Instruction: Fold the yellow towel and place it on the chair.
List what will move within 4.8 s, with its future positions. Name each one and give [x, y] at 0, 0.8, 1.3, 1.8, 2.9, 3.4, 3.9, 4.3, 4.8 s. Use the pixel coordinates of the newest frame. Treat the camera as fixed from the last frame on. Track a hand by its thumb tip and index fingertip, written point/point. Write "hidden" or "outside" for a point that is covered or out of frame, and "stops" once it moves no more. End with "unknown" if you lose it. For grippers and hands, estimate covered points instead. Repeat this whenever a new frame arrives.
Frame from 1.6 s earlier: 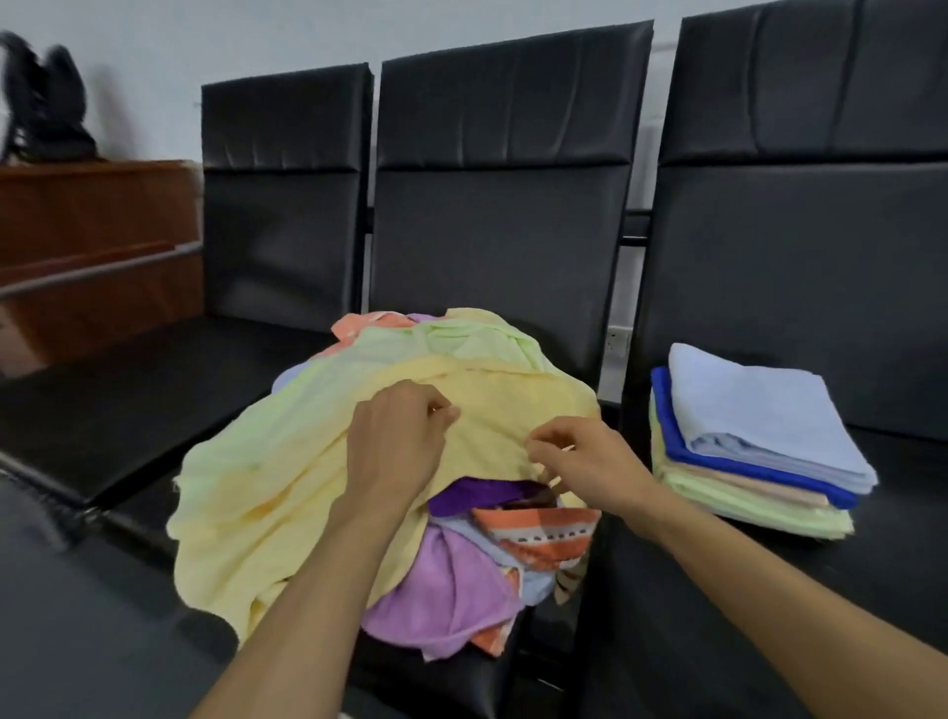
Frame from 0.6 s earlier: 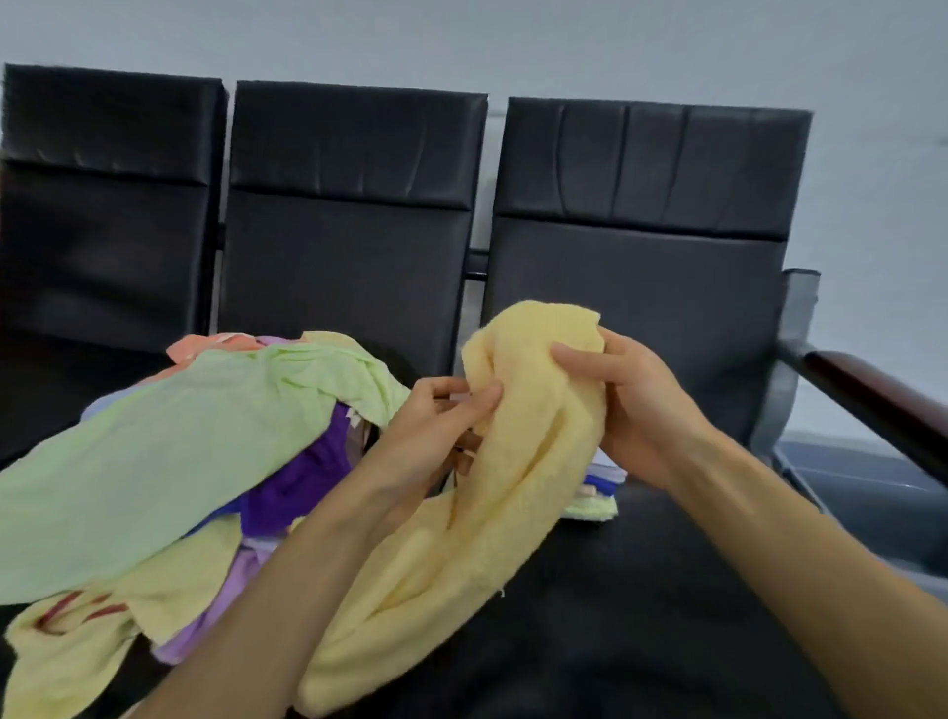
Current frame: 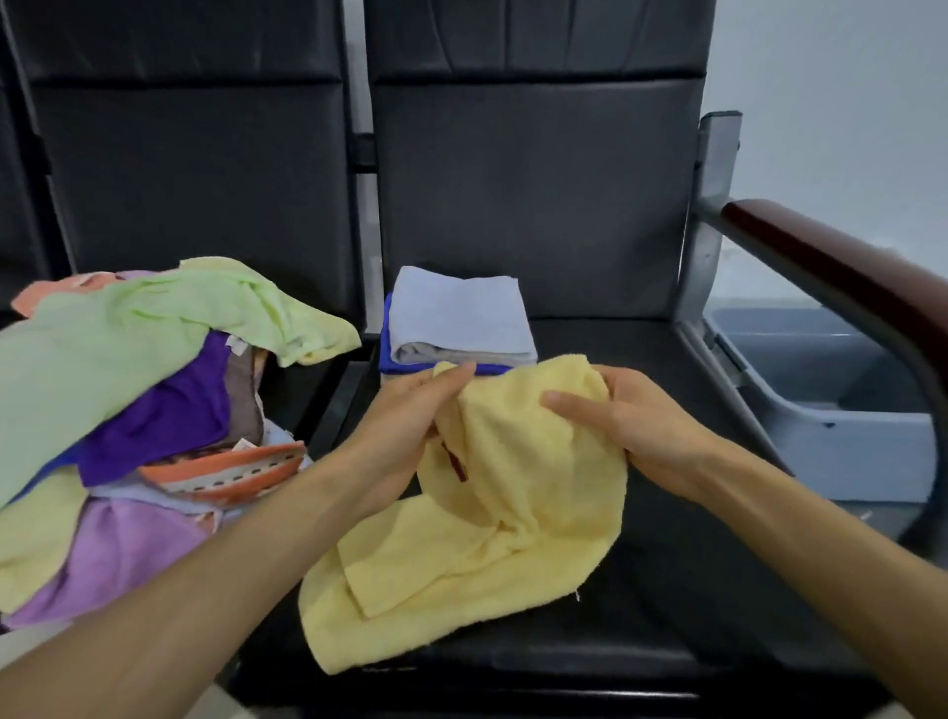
yellow striped towel: [489, 511] [487, 486] [466, 432] [479, 283] [452, 301] [490, 333] [507, 358] [492, 358] [503, 311]
left hand: [473, 362]/[491, 382] [351, 355]/[361, 378] [304, 268]/[341, 282] [123, 15]/[165, 35] [78, 27]/[96, 10] [129, 3]/[141, 10] [136, 36]/[173, 91] [146, 70]/[182, 65] outside
right hand: [544, 395]/[536, 389] [619, 388]/[648, 384] [628, 340]/[624, 306] [728, 35]/[725, 21] outside [880, 15]/[841, 15] outside/[833, 23] [904, 87]/[845, 72] outside

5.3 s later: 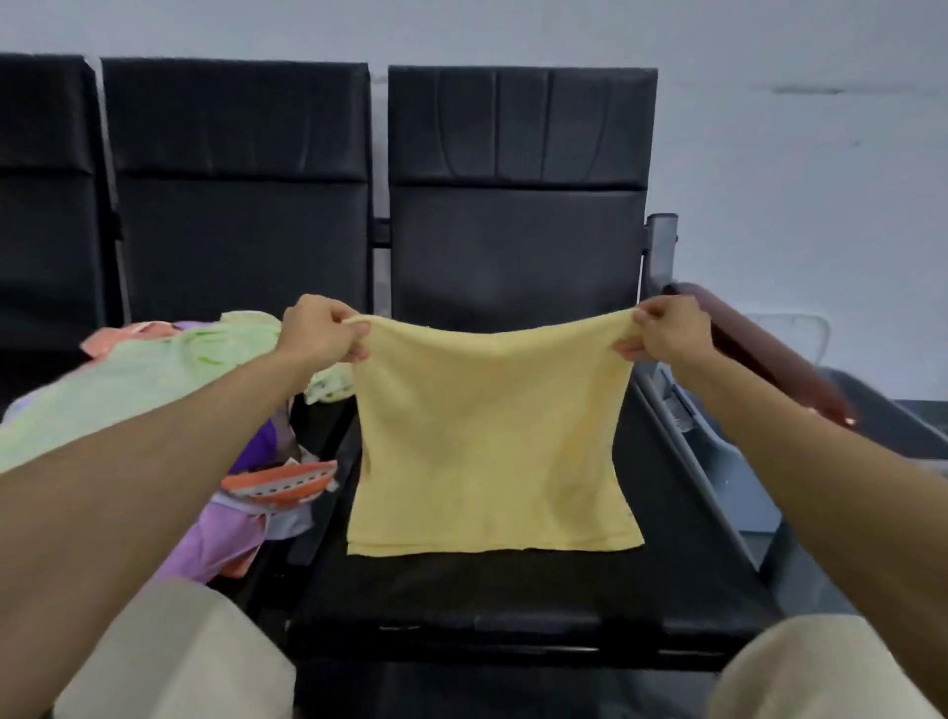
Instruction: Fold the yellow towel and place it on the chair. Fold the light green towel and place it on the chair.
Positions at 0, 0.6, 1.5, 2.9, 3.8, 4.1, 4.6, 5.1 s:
yellow striped towel: [493, 440] [495, 490] [499, 512] [565, 513] [481, 383] [466, 328] [456, 355] [457, 353]
left hand: [363, 328]/[366, 330] [375, 491]/[375, 495] [386, 513]/[378, 498] [515, 465]/[532, 471] [429, 372]/[432, 365] [421, 307]/[403, 302] [417, 343]/[400, 337] [209, 400]/[195, 382]
right hand: [643, 312]/[631, 319] [626, 482]/[623, 470] [614, 536]/[626, 522] [585, 467]/[607, 485] [526, 352]/[514, 339] [506, 312]/[499, 303] [499, 349]/[496, 341] [331, 373]/[311, 356]

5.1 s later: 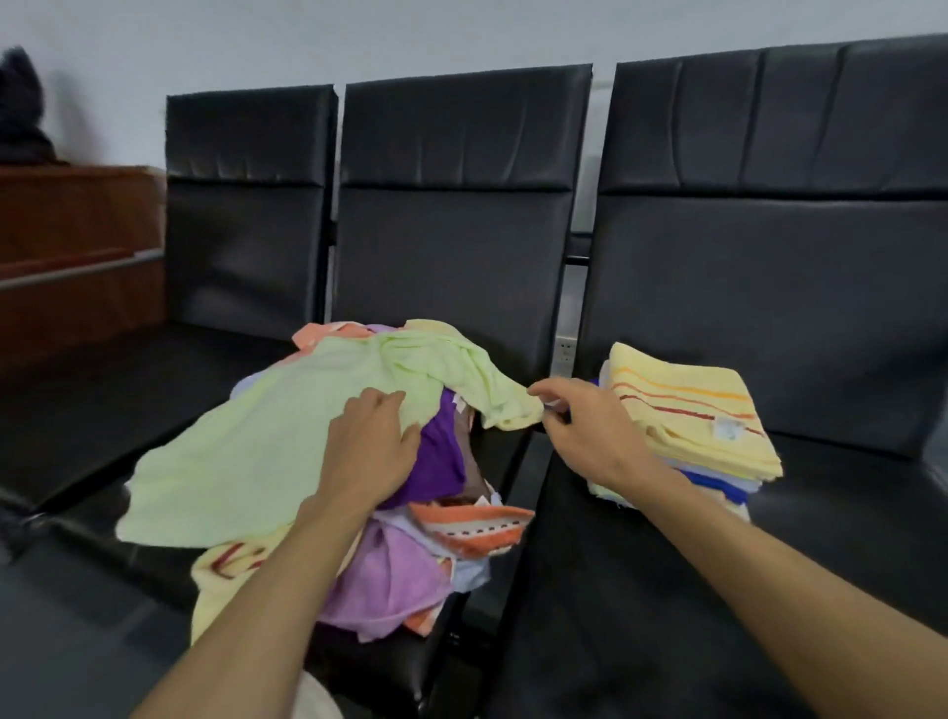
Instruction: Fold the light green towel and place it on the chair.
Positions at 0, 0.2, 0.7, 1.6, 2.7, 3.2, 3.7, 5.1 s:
light green towel: [289, 427] [297, 423] [317, 445] [357, 479] [557, 581] [586, 530] [655, 446] [781, 513]
left hand: [413, 417]/[400, 394] [396, 425]/[388, 424] [451, 399]/[453, 417] [481, 405]/[477, 422] [584, 461]/[594, 472] [573, 408]/[599, 415] [593, 124]/[606, 128] [701, 243]/[668, 223]
right hand: [547, 410]/[524, 385] [489, 413]/[473, 402] [470, 360]/[425, 388] [571, 442]/[548, 433] [867, 642]/[860, 639] [905, 499]/[859, 470] outside outside

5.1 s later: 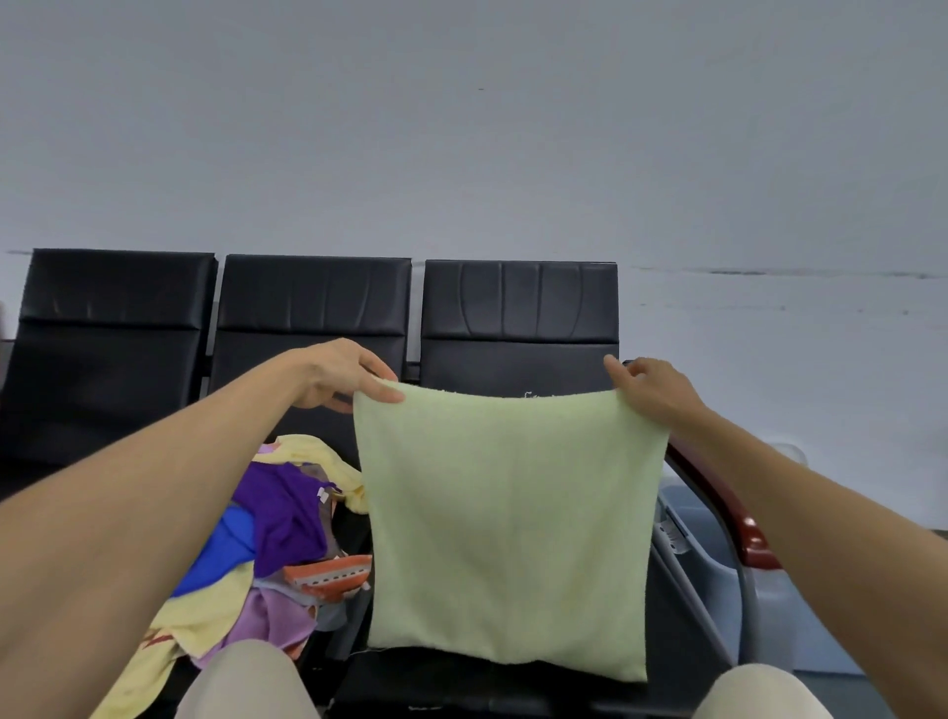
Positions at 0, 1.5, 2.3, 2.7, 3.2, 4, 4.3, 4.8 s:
light green towel: [508, 526] [499, 542] [492, 603] [486, 604] [487, 613] [492, 626] [503, 626] [551, 646]
left hand: [401, 402]/[396, 391] [393, 381]/[388, 380] [405, 579]/[400, 574] [397, 620]/[388, 625] [394, 610]/[371, 617] [397, 606]/[386, 606] [410, 553]/[413, 569] [546, 574]/[558, 576]
right hand: [606, 356]/[626, 388] [605, 396]/[603, 389] [591, 592]/[586, 586] [594, 633]/[597, 632] [584, 630]/[610, 624] [585, 630]/[594, 631] [592, 608]/[591, 622] [599, 598]/[590, 604]

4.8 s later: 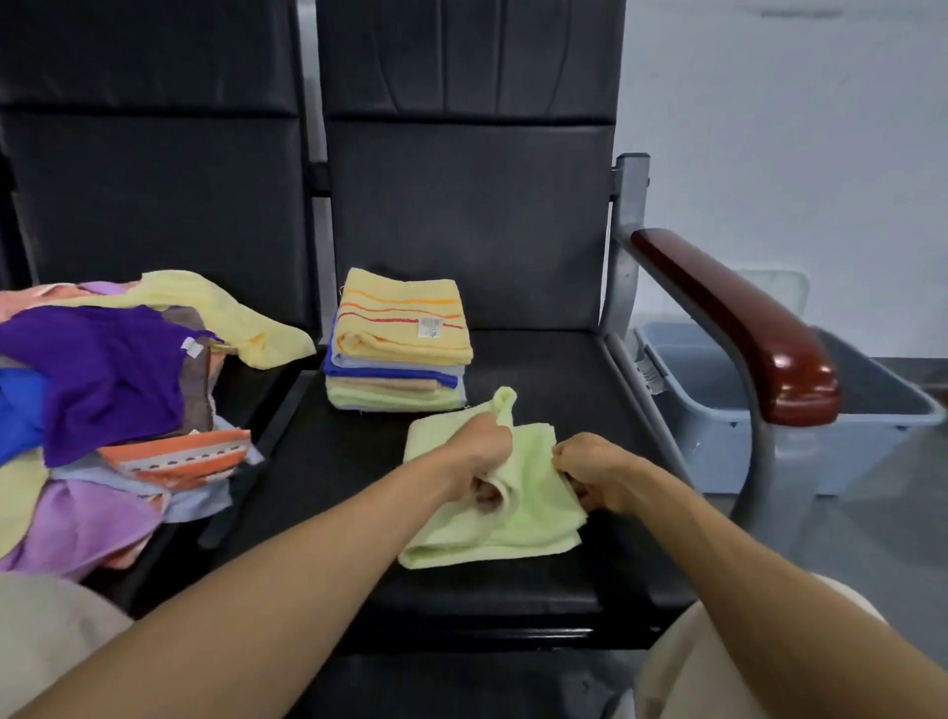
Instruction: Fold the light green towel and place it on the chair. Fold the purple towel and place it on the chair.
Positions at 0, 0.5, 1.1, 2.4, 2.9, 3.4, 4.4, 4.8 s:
light green towel: [504, 501] [486, 492] [468, 448] [542, 373] [532, 364] stops
purple towel: [107, 368] [107, 368] [107, 368] [107, 368] [107, 368] [56, 345] [294, 359] [417, 469]
left hand: [493, 438]/[510, 437] [426, 421]/[453, 422] [425, 430]/[403, 410] [512, 368]/[489, 333] [385, 380]/[402, 382] [95, 380]/[100, 351] [281, 358]/[293, 354] [430, 437]/[449, 385]
right hand: [561, 462]/[548, 472] [534, 423]/[545, 448] [478, 370]/[467, 379] [576, 366]/[585, 359] [450, 348]/[446, 333] [185, 350]/[179, 351] [312, 296]/[291, 285] [441, 398]/[441, 394]

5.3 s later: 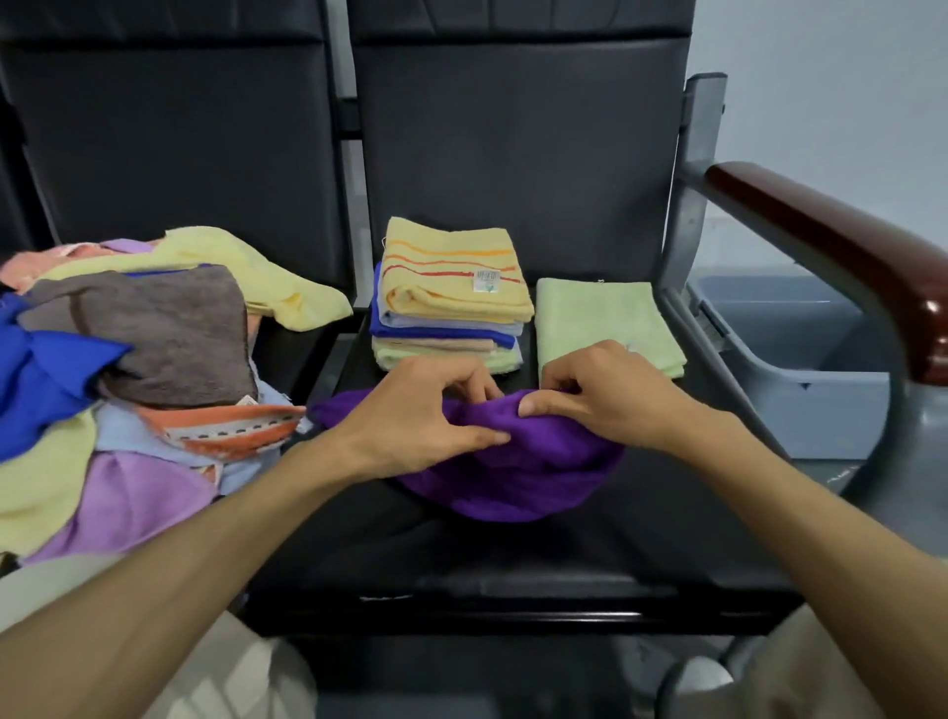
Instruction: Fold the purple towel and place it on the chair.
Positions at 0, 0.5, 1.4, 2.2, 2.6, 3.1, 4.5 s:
purple towel: [504, 463] [500, 423] [472, 385] [459, 249] [493, 463] [496, 498] [500, 509]
left hand: [509, 439]/[485, 423] [449, 362]/[434, 393] [347, 335]/[344, 330] [237, 35]/[247, 31] [311, 426]/[329, 440] [360, 399]/[363, 402] [383, 435]/[370, 431]
right hand: [517, 404]/[564, 414] [558, 380]/[585, 392] [616, 298]/[598, 301] [673, 58]/[647, 62] [657, 456]/[624, 451] [635, 454]/[622, 456] [600, 441]/[596, 440]

